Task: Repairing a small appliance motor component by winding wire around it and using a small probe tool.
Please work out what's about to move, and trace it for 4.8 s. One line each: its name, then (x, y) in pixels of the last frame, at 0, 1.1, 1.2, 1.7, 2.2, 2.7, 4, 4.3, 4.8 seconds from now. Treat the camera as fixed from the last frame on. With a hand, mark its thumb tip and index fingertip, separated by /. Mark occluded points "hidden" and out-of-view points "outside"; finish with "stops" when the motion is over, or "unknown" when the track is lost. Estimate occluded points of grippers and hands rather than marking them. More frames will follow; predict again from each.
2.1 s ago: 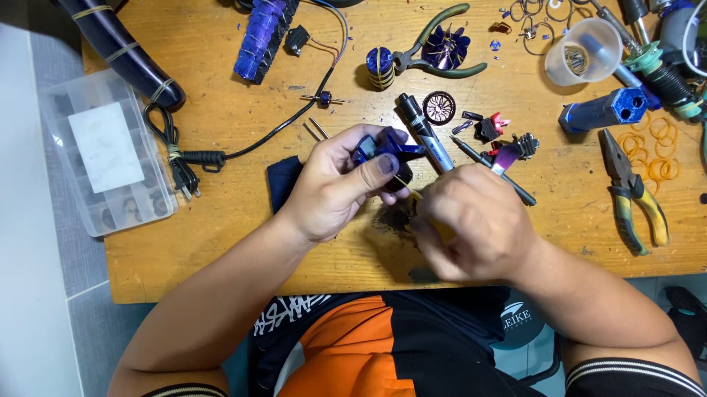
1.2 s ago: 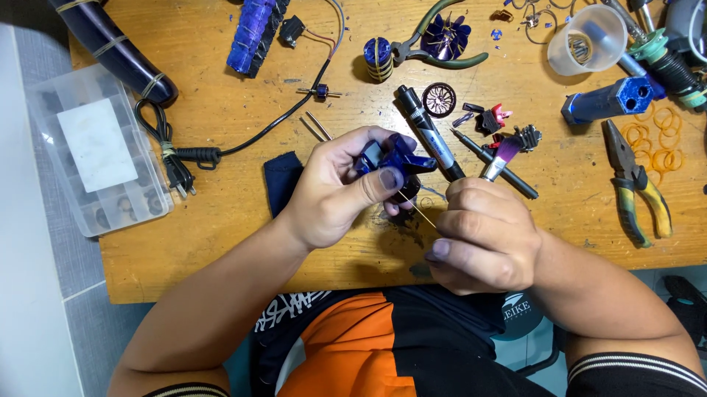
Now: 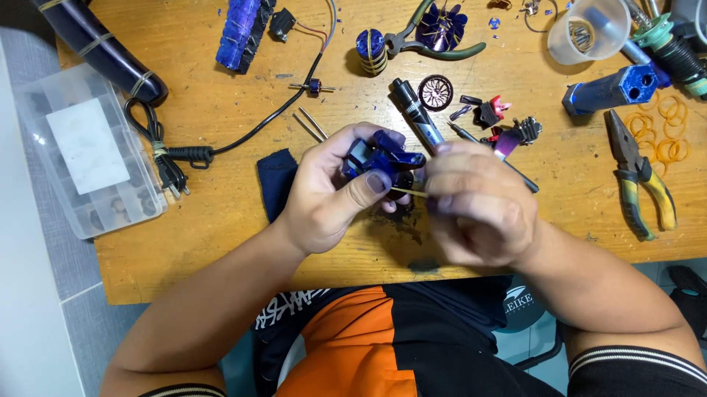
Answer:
blue metal motor component: (382, 161) (383, 150) (382, 149) (392, 172) (405, 189) (408, 182) (381, 154) (397, 153) (402, 167)
yellow rubber band: (409, 192) (376, 151) (378, 149) (391, 172) (405, 189) (409, 180) (380, 149) (396, 152) (401, 170)
yellow rubber band: hidden hidden hidden hidden hidden hidden hidden (442, 136) (417, 164)
left hand: (390, 181)/(398, 146) (399, 179)/(400, 127) (401, 175)/(395, 118) (411, 190)/(409, 148) (414, 209)/(423, 168) (412, 205)/(418, 158) (387, 187)/(381, 128) (392, 182)/(403, 118) (393, 190)/(400, 145)
right hand: (433, 212)/(450, 203) (435, 176)/(446, 154) (439, 168)/(446, 146) outside (672, 147)/(675, 137) (659, 135)/(670, 139) (470, 154)/(490, 101) (431, 178)/(463, 75) (413, 199)/(427, 114)

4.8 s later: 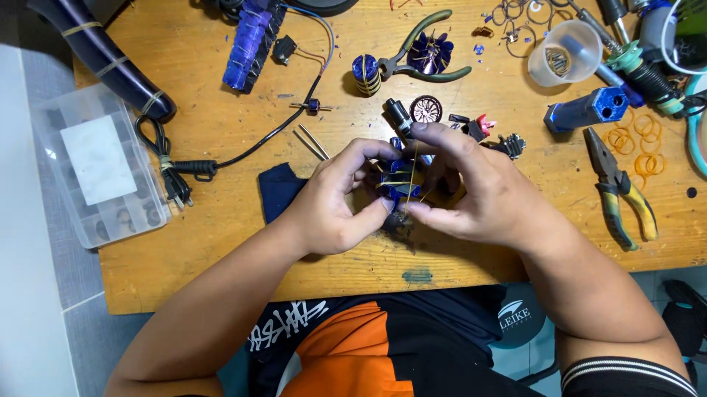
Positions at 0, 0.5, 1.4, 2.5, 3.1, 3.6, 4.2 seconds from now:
blue metal motor component: (398, 180) (404, 188) (371, 146) (368, 139) (370, 142) (384, 171) (414, 204)
yellow rubber band: (412, 176) (410, 191) (383, 174) (391, 208) (380, 179) (410, 187) (424, 192)
left hand: (390, 201)/(395, 159) (400, 212)/(402, 174) (357, 165)/(373, 120) (357, 153)/(367, 108) (357, 146)/(370, 111) (364, 165)/(403, 143) (404, 214)/(428, 172)
right hand: (408, 210)/(420, 130) (410, 220)/(407, 142) (411, 185)/(412, 175) (408, 241)/(403, 235) (396, 200)/(402, 207) (424, 177)/(434, 193) (439, 166)/(447, 189)

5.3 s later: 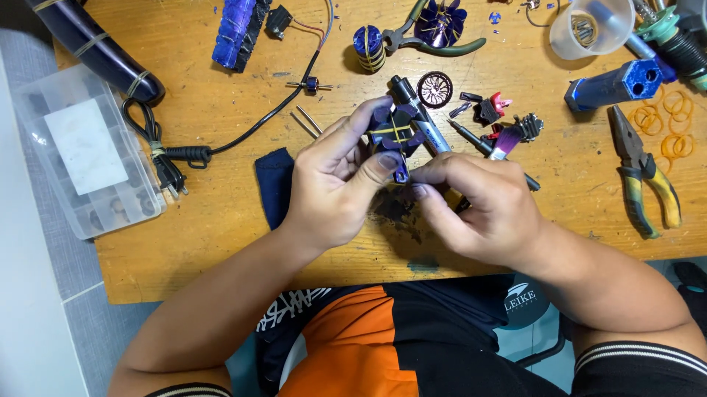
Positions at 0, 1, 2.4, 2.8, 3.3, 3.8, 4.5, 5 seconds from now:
blue metal motor component: (393, 135) (395, 133) (394, 157) (413, 192) (376, 158) (382, 148) (389, 148) (373, 143)
yellow rubber band: (402, 160) (420, 164) (419, 173) (443, 175) (400, 188) (375, 194) (381, 209) (388, 195)
left hand: (395, 155)/(386, 100) (388, 153)/(389, 98) (372, 154)/(406, 118) (389, 201)/(434, 162) (346, 155)/(394, 124) (353, 135)/(390, 120) (363, 136)/(399, 120) (345, 133)/(382, 105)
right hand: (419, 189)/(415, 180) (442, 169)/(430, 170) (437, 168)/(474, 142) (458, 165)/(478, 129) (420, 196)/(421, 181) (388, 245)/(388, 218) (390, 255)/(387, 235) (405, 238)/(427, 236)

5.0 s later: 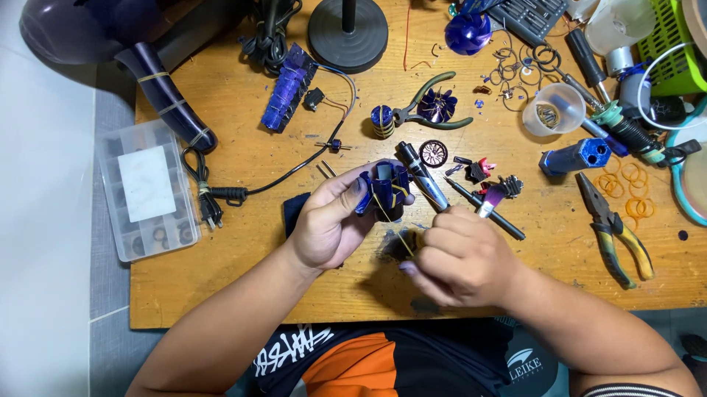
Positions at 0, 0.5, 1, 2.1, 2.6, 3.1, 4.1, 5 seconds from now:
blue metal motor component: (384, 190) (383, 202) (404, 230) (412, 207) (418, 216) (418, 224) (418, 220) (405, 195)
yellow rubber band: (395, 232) (408, 238) (442, 219) (435, 193) (439, 196) (437, 194) (436, 194) (427, 209)
left hand: (363, 181)/(392, 162) (359, 195)/(396, 173) (381, 232)/(419, 202) (399, 222)/(413, 181) (407, 238)/(407, 170) (408, 250)/(415, 178) (408, 245)/(414, 179) (407, 223)/(387, 160)
right hand: (410, 267)/(428, 269) (430, 254)/(447, 268) (465, 201)/(477, 225) (530, 246)/(419, 174) (486, 229)/(420, 178) (517, 229)/(418, 191) (552, 220)/(428, 204) (472, 242)/(430, 222)

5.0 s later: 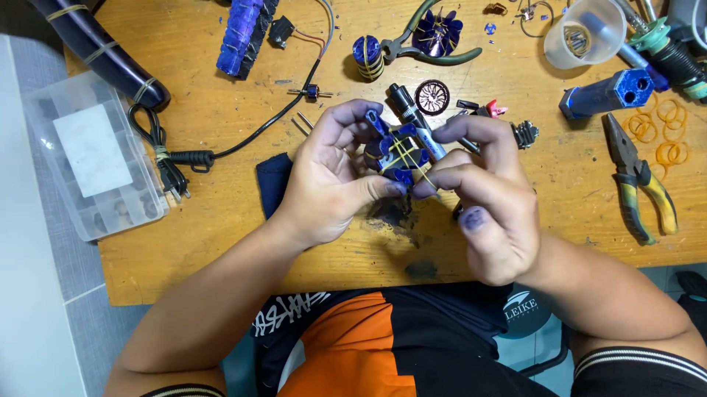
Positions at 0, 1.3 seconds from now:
blue metal motor component: (394, 152) (368, 143)
yellow rubber band: (420, 171) (388, 187)
left hand: (397, 187)/(372, 109) (356, 178)/(374, 103)
right hand: (473, 213)/(424, 184) (411, 248)/(402, 223)

